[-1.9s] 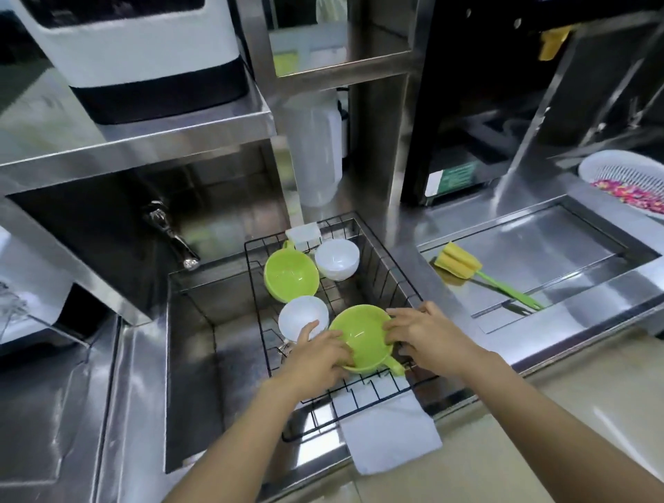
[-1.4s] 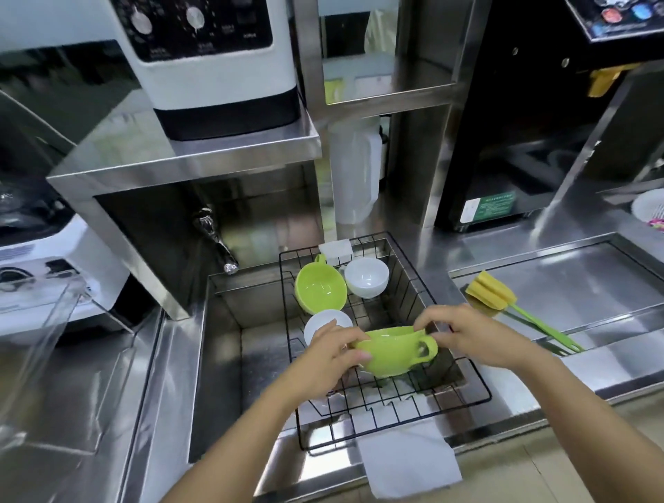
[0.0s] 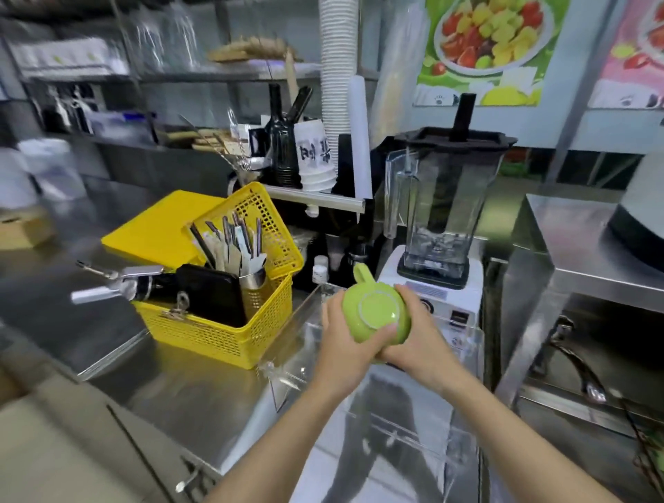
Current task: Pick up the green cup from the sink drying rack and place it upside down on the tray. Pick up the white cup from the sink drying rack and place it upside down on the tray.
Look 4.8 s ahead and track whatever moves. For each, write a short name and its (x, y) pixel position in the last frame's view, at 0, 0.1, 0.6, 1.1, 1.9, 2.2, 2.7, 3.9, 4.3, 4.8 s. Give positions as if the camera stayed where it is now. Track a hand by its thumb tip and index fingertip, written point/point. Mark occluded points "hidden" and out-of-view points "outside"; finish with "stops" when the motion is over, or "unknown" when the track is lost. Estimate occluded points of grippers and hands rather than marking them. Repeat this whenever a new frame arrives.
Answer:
green cup: (375, 311) (359, 311) (343, 321) (338, 327) stops
white cup with gold handle: outside outside outside outside outside outside outside (439, 338) (443, 349) (439, 346)
left hand: (396, 326)/(359, 288) (384, 327)/(347, 293) (353, 312)/(322, 317) (492, 325)/(451, 286) outside outside outside (448, 325)/(434, 324) (452, 314)/(435, 300) outside
right hand: (364, 357)/(378, 292) (352, 351)/(358, 294) (338, 336)/(342, 308) (470, 350)/(484, 294) outside outside outside (422, 351)/(436, 332) (441, 339)/(457, 302) outside

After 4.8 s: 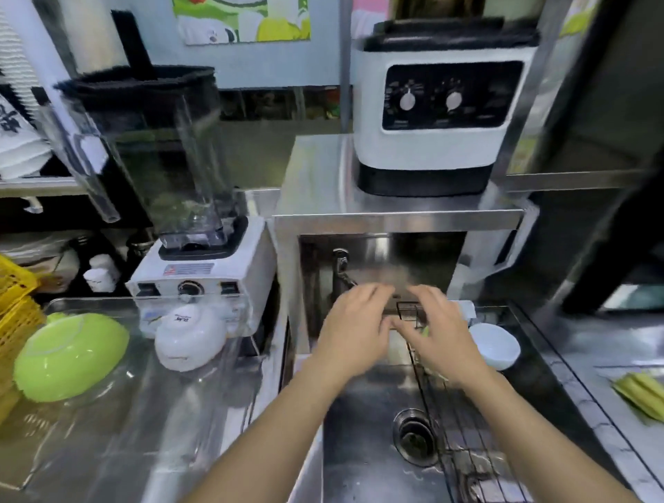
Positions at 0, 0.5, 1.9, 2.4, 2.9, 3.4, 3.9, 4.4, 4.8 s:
green cup: (427, 347) (445, 347) (372, 311) (94, 382) (137, 397) (136, 396) (128, 408) stops
left hand: (388, 315)/(390, 289) (442, 384)/(449, 356) (354, 291)/(357, 298) (43, 342)/(52, 341) (127, 366)/(105, 356) (116, 367)/(101, 362) (277, 327)/(257, 281) (478, 337)/(481, 308) (475, 361)/(484, 349)
right hand: (390, 318)/(401, 288) (461, 388)/(446, 355) (411, 377)/(413, 258) (64, 461)/(80, 329) (100, 463)/(132, 357) (106, 450)/(141, 351) (275, 350)/(294, 284) (483, 355)/(492, 314) (503, 374)/(494, 364)

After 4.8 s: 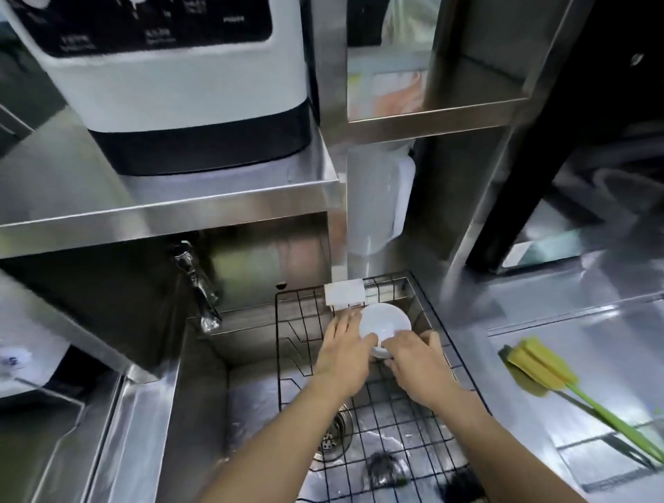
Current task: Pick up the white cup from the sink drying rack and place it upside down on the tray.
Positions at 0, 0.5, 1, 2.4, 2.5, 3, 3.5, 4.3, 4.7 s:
plain white cup: (384, 328) (371, 366) (121, 416) outside outside outside outside outside outside
left hand: (360, 353)/(373, 335) (373, 356)/(365, 361) outside outside outside outside outside outside outside
right hand: (391, 363)/(383, 352) (365, 359)/(369, 362) (10, 430)/(27, 383) outside outside outside outside outside outside

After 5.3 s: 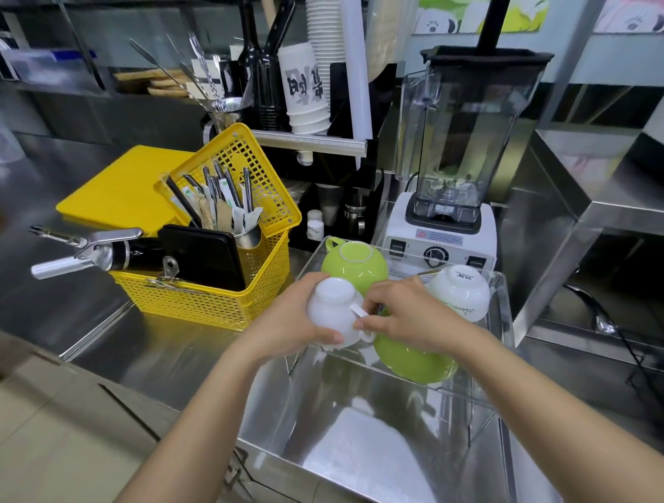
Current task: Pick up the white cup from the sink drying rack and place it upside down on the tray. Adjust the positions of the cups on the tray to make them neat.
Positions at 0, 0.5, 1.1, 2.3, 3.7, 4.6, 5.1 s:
white cup with gold handle: (459, 291) (459, 291) (459, 291) (459, 291) (456, 284) (450, 270) (437, 260)
green cup: (415, 351) (415, 351) (415, 351) (428, 339) stops
left hand: (344, 340)/(336, 281) (333, 327)/(324, 276) (337, 334)/(336, 275) (432, 364)/(420, 294) (421, 275)/(413, 280) (455, 266)/(438, 276) (421, 254)/(427, 244)
right hand: (350, 316)/(367, 315) (353, 302)/(365, 301) (351, 302)/(363, 300) (458, 362)/(456, 325) (464, 298)/(479, 273) (424, 285)/(449, 245) (430, 284)/(444, 251)

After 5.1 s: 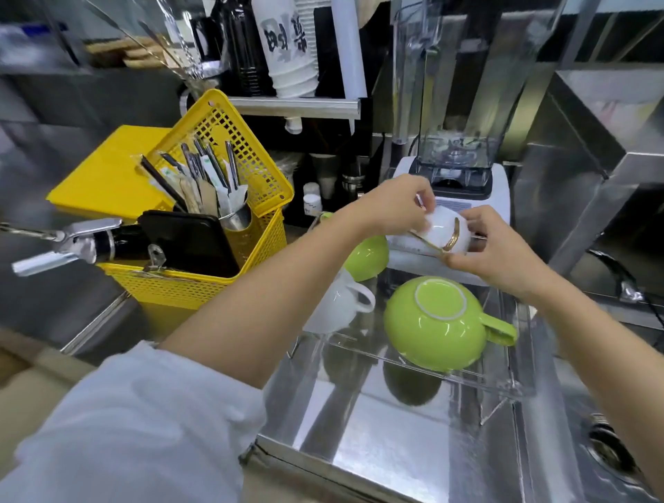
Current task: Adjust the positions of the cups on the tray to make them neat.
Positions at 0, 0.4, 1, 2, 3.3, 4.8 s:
white cup with gold handle: (441, 232) (439, 243) (446, 247) (438, 256) (458, 252) (476, 248)
left hand: (423, 227)/(429, 215) (432, 269)/(442, 218) (460, 276)/(449, 215) (409, 196)/(398, 186) (443, 242)/(448, 225) (392, 248)/(380, 224)
right hand: (433, 260)/(449, 222) (439, 273)/(440, 216) (458, 264)/(455, 248) (484, 243)/(485, 230) (434, 250)/(439, 217) (369, 266)/(385, 224)

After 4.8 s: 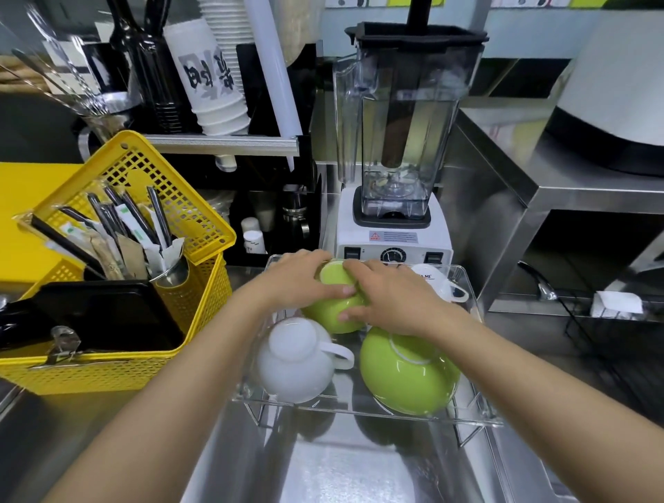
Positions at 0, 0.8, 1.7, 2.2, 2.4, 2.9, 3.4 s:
green cup: (334, 298) (333, 277) (354, 256) (324, 292) stops
left hand: (356, 290)/(337, 263) (303, 261)/(293, 268) (344, 259)/(362, 270) (328, 293)/(324, 252) (327, 295)/(324, 257) (329, 296)/(322, 261) (326, 323)/(320, 288)
right hand: (336, 313)/(344, 264) (329, 308)/(339, 241) (348, 267)/(353, 264) (361, 289)/(379, 287) (366, 296)/(380, 289) (365, 289)/(373, 276) (327, 344)/(336, 337)

